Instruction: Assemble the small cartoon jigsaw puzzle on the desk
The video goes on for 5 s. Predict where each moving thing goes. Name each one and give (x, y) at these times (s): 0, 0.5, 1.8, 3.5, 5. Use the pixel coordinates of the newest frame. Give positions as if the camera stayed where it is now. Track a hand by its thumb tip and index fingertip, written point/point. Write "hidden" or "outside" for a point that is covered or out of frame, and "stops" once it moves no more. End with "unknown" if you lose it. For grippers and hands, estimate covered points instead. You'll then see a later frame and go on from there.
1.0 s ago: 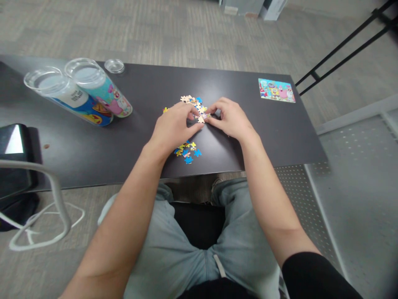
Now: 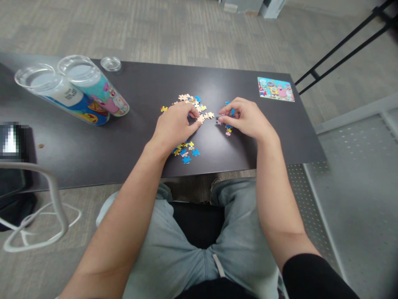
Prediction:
left hand: (200, 122)/(199, 122) (199, 129)/(199, 126) (198, 135)/(193, 136) (182, 103)/(179, 106) (191, 136)/(186, 130)
right hand: (216, 121)/(218, 117) (215, 119)/(214, 119) (212, 116)/(213, 115) (213, 125)/(213, 111) (205, 114)/(201, 109)

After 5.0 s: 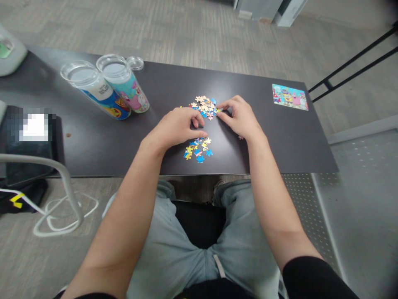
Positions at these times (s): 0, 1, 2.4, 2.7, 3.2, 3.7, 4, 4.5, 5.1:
yellow-green puzzle piece: (218, 111) (224, 139) stops
pink and yellow puzzle piece: hidden hidden (210, 118) (210, 123) (210, 128) (199, 133) stops
blue and pink puzzle piece: hidden hidden hidden hidden (216, 112) (215, 113) (214, 118) (212, 116) (216, 131)
blue puzzle piece: hidden hidden hidden hidden hidden hidden (204, 115) (212, 125) (206, 132)
left hand: (204, 136)/(200, 130) (205, 116)/(207, 115) (205, 119)/(207, 117) (208, 122)/(205, 120) (207, 131)/(208, 129) (198, 123)/(201, 125) (200, 116)/(197, 116) (208, 125)/(206, 122) (196, 116)/(195, 113)
right hand: (218, 115)/(215, 111) (222, 123)/(224, 120) (223, 122)/(224, 123) (231, 119)/(230, 118) (217, 115)/(217, 112) (217, 118)/(217, 113) (213, 124)/(217, 116) (209, 117)/(219, 113) (213, 134)/(221, 126)

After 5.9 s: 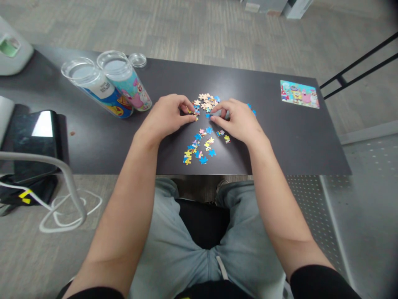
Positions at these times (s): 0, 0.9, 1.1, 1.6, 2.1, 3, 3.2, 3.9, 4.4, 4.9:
blue beige-backed puzzle piece: hidden hidden hidden hidden hidden (214, 116) (217, 116) (213, 126) stops
blue and red puzzle piece: hidden hidden hidden hidden (193, 105) (213, 112) (206, 106) (207, 108) (212, 114) (216, 124)
left hand: (194, 120)/(193, 115) (193, 120)/(194, 115) (191, 121)/(191, 114) (198, 113)/(197, 107) (194, 111)/(193, 109) (214, 120)/(213, 116) (209, 113)/(205, 110) (205, 113)/(204, 109) (207, 110)/(204, 110) (189, 111)/(188, 108)
right hand: (213, 119)/(209, 117) (229, 121)/(223, 118) (222, 120)/(213, 115) (230, 123)/(228, 121) (239, 129)/(237, 115) (208, 120)/(210, 108) (212, 119)/(217, 114) (218, 126)/(215, 122) (209, 115)/(216, 121) (217, 127)/(221, 128)

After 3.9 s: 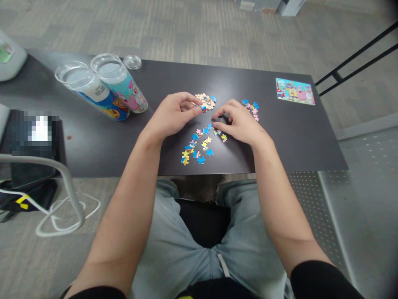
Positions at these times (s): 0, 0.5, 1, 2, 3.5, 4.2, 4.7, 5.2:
blue and red puzzle piece: (203, 108) (209, 114) (213, 123) hidden hidden hidden hidden hidden
yellow puzzle piece: hidden hidden hidden hidden hidden (200, 119) (200, 118) (236, 115)
left hand: (202, 113)/(201, 109) (203, 110)/(200, 111) (185, 111)/(184, 109) (182, 113)/(180, 109) (194, 116)/(198, 114) (187, 117)/(187, 114) (189, 107)/(189, 108) (193, 113)/(195, 107)
right hand: (215, 126)/(212, 122) (205, 115)/(213, 120) (214, 126)/(218, 127) (200, 134)/(197, 136) (208, 122)/(202, 120) (201, 139)/(194, 127) (203, 131)/(196, 122) (235, 121)/(232, 117)

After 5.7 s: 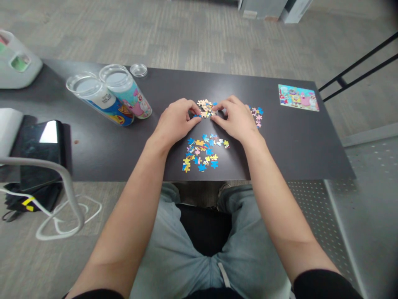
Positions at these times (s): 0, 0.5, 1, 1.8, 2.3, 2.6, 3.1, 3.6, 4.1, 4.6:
blue puzzle piece: (197, 117) (202, 121) (199, 129) stops
left hand: (198, 121)/(198, 118) (201, 119)/(199, 117) (198, 117)/(197, 116) (202, 126)/(196, 122) (199, 113)/(194, 116) (197, 115)/(195, 114) (200, 116)/(200, 115) (197, 116)/(197, 118) (196, 111)/(193, 115) (199, 113)/(197, 116)
right hand: (213, 118)/(212, 114) (231, 111)/(229, 114) (215, 122)/(211, 120) (235, 121)/(229, 116) (235, 134)/(244, 106) (231, 125)/(233, 103) (215, 128)/(210, 129) (208, 101)/(211, 100) (227, 119)/(223, 95) (214, 111)/(211, 105)

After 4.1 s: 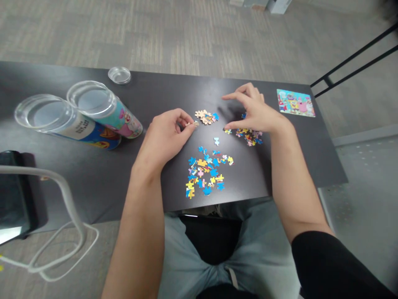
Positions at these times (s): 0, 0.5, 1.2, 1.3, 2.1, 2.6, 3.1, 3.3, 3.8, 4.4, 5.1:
blue puzzle piece: (216, 116) (216, 114) (208, 142) stops
blue beige-backed puzzle piece: hidden hidden hidden (204, 123) (200, 139) (197, 136) (192, 151) stops
beige-backed puzzle piece: hidden hidden hidden hidden (189, 121) (187, 121) (186, 122) (187, 132) (187, 142) (185, 138) (194, 143)
left hand: (197, 126)/(193, 129) (201, 128)/(198, 130) (200, 126)/(196, 128) (203, 126)/(197, 129) (193, 121)/(189, 121) (189, 120)/(186, 119) (189, 125)/(186, 125) (187, 135)/(189, 133) (191, 134)/(188, 136) (182, 142)/(184, 142) (198, 130)/(195, 129)
right hand: (227, 128)/(223, 101) (215, 121)/(210, 113) (200, 139)/(204, 129) (200, 133)/(202, 124) (202, 140)/(202, 136) (199, 137)/(198, 139) (214, 118)/(213, 119) (215, 117)/(214, 117) (215, 116)/(215, 115) (197, 134)/(193, 130) (209, 123)/(209, 121)

